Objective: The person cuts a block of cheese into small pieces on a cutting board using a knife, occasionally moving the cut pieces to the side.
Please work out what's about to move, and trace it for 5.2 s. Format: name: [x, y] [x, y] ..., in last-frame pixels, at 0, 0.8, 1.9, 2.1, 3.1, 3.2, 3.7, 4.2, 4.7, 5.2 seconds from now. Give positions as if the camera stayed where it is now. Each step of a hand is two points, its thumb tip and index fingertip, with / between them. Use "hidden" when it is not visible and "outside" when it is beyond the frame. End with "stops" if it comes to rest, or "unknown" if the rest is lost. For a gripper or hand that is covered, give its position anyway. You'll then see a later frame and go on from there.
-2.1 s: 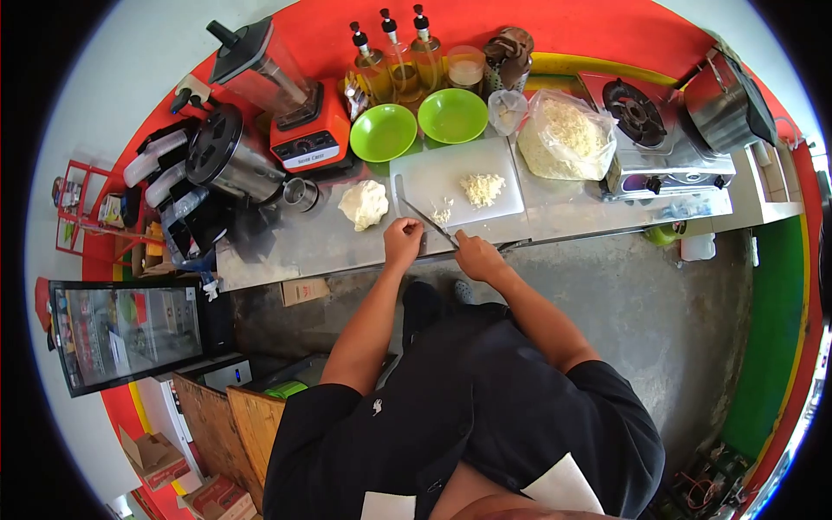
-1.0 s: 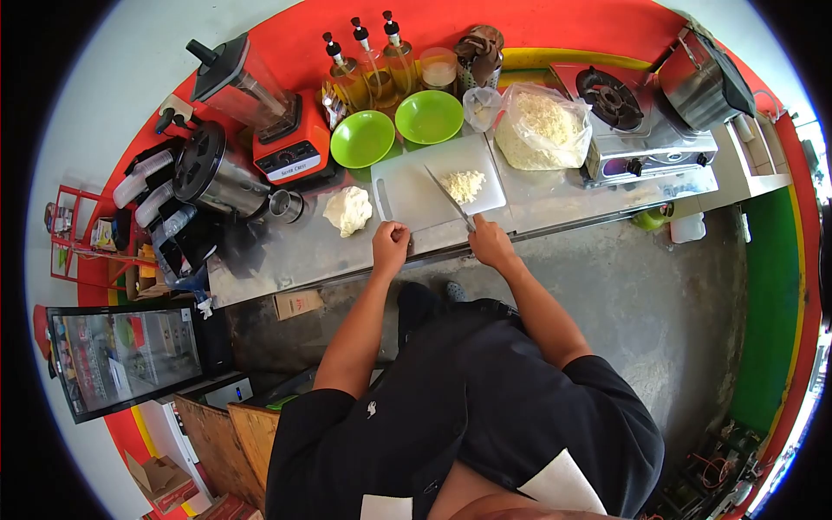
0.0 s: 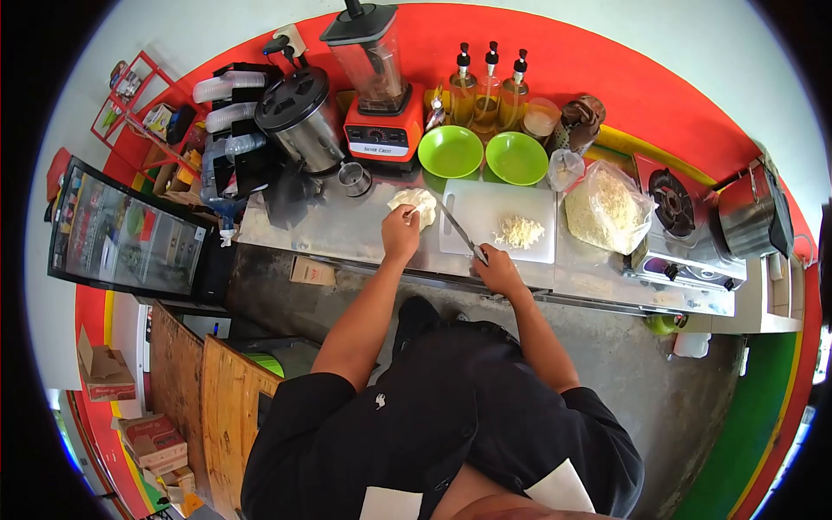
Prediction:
kitchen knife: [458, 229] [484, 244] [491, 237] [491, 234] [489, 243] [488, 244] [481, 238] stops
thin strip of white cheese: [411, 214] [460, 238] [480, 230] [484, 235] [484, 233] [484, 234] stops
left hand: [417, 213]/[414, 208] [461, 244]/[454, 246] [474, 235]/[480, 226] [475, 238]/[480, 236] [477, 235]/[479, 236] [475, 237]/[478, 238] stops
right hand: [475, 261]/[479, 254] [495, 276]/[501, 273] [501, 268]/[510, 271] [497, 270]/[508, 272] [506, 277]/[509, 272] [503, 281]/[507, 275] [498, 277]/[502, 270] [495, 276]/[498, 266] stops

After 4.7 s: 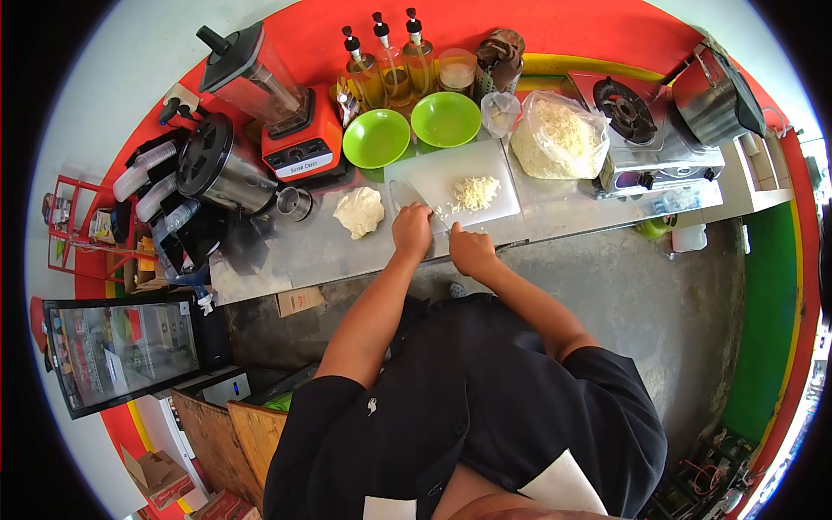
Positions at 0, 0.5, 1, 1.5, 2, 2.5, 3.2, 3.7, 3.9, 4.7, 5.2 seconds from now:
left hand: [426, 215]/[429, 216] [426, 216]/[428, 217] [426, 215]/[426, 215] [428, 222]/[428, 219] [427, 221]/[425, 217] [426, 221]/[423, 219] [425, 221]/[422, 218] [422, 221]/[422, 221] [422, 220]/[420, 220] [417, 226]/[419, 226] [419, 229]/[419, 229]

